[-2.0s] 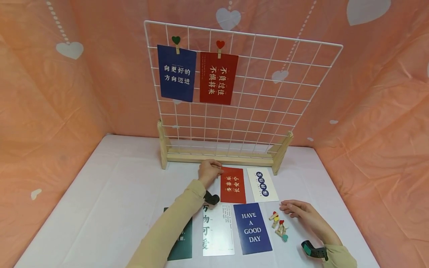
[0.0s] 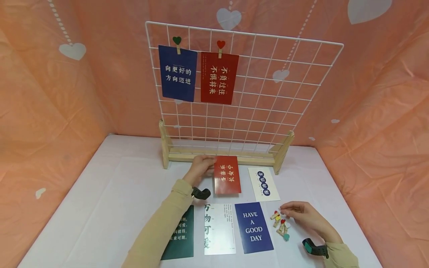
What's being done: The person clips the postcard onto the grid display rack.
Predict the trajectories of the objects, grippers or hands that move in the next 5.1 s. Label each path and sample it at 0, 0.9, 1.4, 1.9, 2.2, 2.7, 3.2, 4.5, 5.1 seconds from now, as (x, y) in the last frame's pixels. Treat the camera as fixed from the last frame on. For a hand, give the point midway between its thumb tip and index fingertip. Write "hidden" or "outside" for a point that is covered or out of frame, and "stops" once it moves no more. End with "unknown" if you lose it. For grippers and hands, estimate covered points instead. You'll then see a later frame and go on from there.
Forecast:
wooden clip with red heart: (282, 224) (282, 224) (282, 223) (281, 223) (282, 221) (283, 219) (283, 217) (281, 202) (274, 194)
left hand: (214, 160) (213, 156) (212, 156) (213, 157) (212, 157) (211, 157) (211, 157) (209, 153) (212, 149)
right hand: (279, 211) (281, 221) (279, 221) (278, 219) (278, 216) (279, 215) (280, 214) (278, 200) (272, 191)

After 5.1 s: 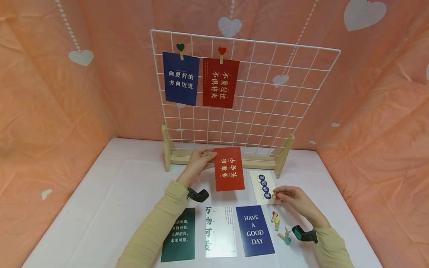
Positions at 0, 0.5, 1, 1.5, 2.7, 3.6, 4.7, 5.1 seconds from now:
red postcard with cream Chinese lettering: (229, 168) (229, 167) (228, 165) (229, 162) (237, 146) (240, 133) (244, 119) (246, 113)
wooden clip with red heart: (275, 197) (271, 186) (267, 175) (264, 165) (262, 148) (259, 134) (259, 121) (260, 113)
left hand: (213, 152) (214, 149) (213, 148) (215, 146) (223, 130) (226, 117) (228, 101) (230, 95)
right hand: (273, 194) (270, 183) (266, 173) (264, 163) (262, 145) (260, 131) (260, 118) (262, 110)

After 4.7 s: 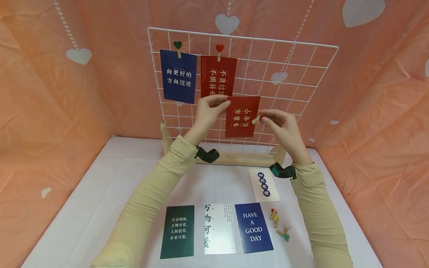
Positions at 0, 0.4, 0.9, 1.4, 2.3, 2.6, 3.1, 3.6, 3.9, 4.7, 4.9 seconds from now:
red postcard with cream Chinese lettering: (242, 117) (244, 111) (246, 101) (248, 94) (251, 88) stops
wooden clip with red heart: (257, 119) (258, 111) (262, 100) (265, 89) (262, 74) (264, 69) (268, 61) (263, 59) (260, 58) stops
left hand: (227, 99) (228, 93) (231, 83) (233, 76) (236, 68) (238, 66) stops
right hand: (259, 116) (260, 108) (264, 97) (266, 85) (264, 67) (265, 64) (270, 55) (264, 51) (261, 51) stops

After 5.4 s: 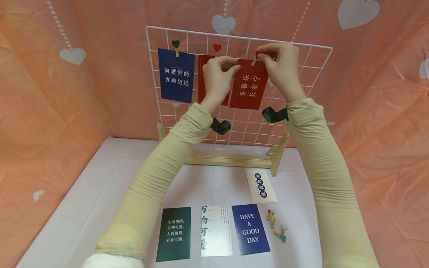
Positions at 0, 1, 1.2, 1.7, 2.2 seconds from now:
left hand: (236, 61) (235, 65) (235, 65) (235, 67) (232, 71)
right hand: (254, 50) (258, 49) (258, 49) (257, 50) (262, 56)

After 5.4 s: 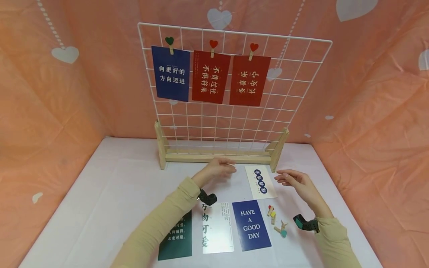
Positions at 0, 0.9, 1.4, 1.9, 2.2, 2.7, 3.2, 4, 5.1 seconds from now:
left hand: (233, 167) (240, 173) (242, 169) (242, 170) (244, 169) stops
right hand: (277, 174) (277, 198) (275, 201) stops

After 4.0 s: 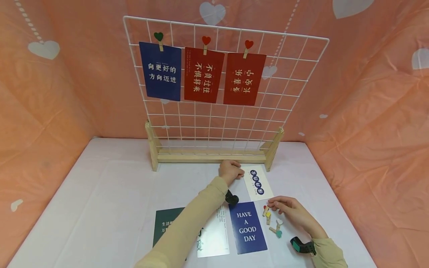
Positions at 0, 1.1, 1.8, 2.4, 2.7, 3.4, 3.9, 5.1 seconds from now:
left hand: (240, 170) (241, 168) (237, 167) (233, 165) (233, 164) (235, 165) (234, 165) (230, 164)
right hand: (269, 203) (269, 204) (267, 205) (268, 212) (267, 213) (267, 215) (267, 214) (262, 218)

